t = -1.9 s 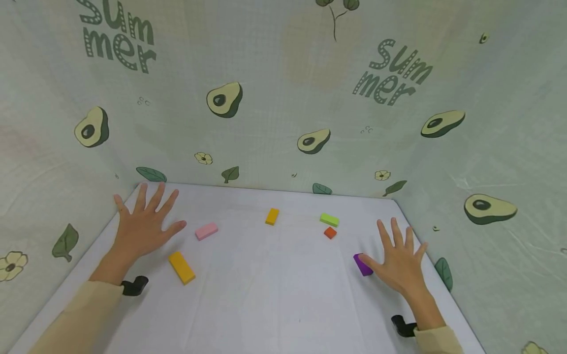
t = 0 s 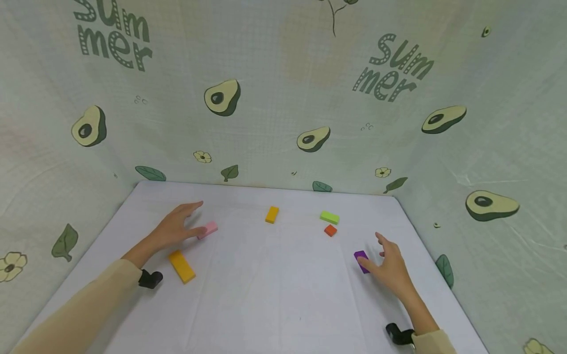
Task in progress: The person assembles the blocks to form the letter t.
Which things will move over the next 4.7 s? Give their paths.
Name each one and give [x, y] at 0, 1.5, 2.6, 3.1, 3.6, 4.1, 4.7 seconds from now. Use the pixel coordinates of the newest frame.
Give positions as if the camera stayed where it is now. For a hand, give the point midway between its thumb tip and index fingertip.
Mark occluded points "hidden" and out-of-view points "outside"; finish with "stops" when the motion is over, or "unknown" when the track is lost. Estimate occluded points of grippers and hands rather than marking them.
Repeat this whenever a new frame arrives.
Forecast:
pink rectangular block: [207, 230] [206, 228] [206, 228] [207, 228] [214, 228] [228, 232] [248, 236]
left hand: [202, 218] [209, 230] [209, 230] [209, 229] [216, 230] [232, 234] [252, 238]
right hand: [373, 250] [368, 262] stops

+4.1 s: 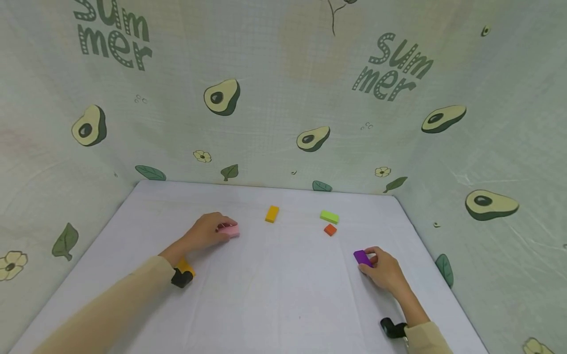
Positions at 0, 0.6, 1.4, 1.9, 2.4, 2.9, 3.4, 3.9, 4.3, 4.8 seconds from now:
pink rectangular block: [228, 231] [248, 235] [268, 238] stops
purple rectangular block: [362, 259] [363, 259] [362, 259] [362, 258] [362, 258] [363, 258] [362, 259] [361, 258] [358, 256] [348, 249]
left hand: [232, 233] [252, 237] [273, 242] stops
right hand: [368, 263] [367, 263] [367, 262] [367, 262] [367, 262] [367, 262] [367, 262] [364, 261] [362, 260] [351, 253]

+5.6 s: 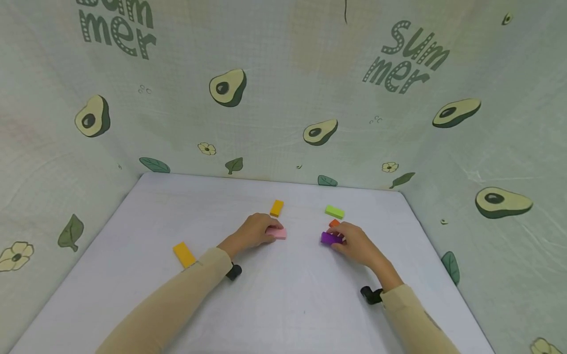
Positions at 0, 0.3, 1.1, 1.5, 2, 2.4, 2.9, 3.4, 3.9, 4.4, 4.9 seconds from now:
purple rectangular block: [331, 239] [323, 235] [306, 234] [302, 234] [298, 234] stops
right hand: [333, 243] [325, 239] [306, 237] [301, 237] [297, 237] stops

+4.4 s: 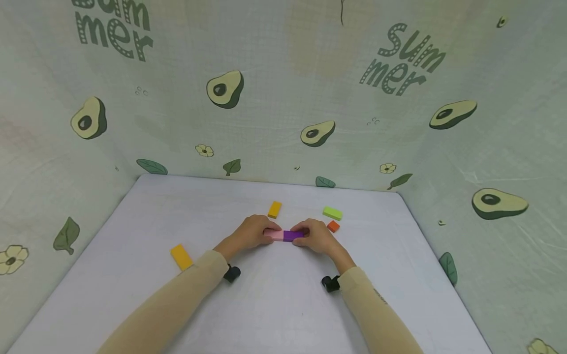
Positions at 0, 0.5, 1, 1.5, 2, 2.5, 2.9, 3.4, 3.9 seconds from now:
left hand: [278, 238] [278, 238] [279, 237] [279, 237] [280, 237] [277, 218] [275, 212] stops

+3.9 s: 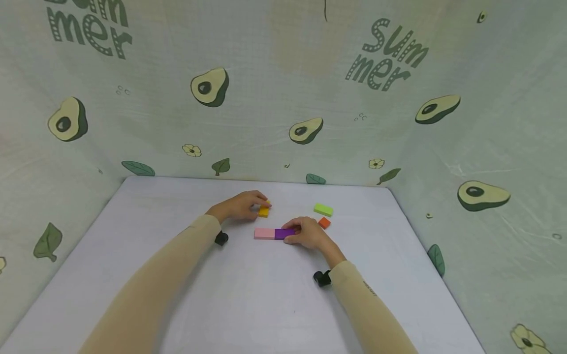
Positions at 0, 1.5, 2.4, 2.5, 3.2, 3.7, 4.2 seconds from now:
yellow rectangular block: [265, 208] [270, 215] [275, 219] stops
left hand: [265, 213] [272, 219] [277, 224] [277, 224] [276, 224] [277, 218] [277, 217]

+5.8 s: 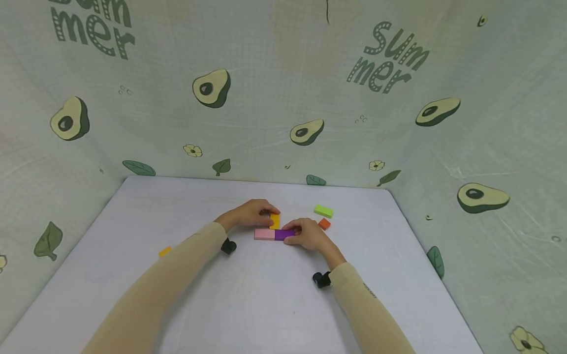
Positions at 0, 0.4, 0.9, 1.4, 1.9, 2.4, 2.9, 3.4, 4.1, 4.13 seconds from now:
left hand: [277, 220] [278, 220] [278, 220] [278, 220] [277, 219] [271, 217] [264, 216] [253, 217] [216, 225] [215, 225]

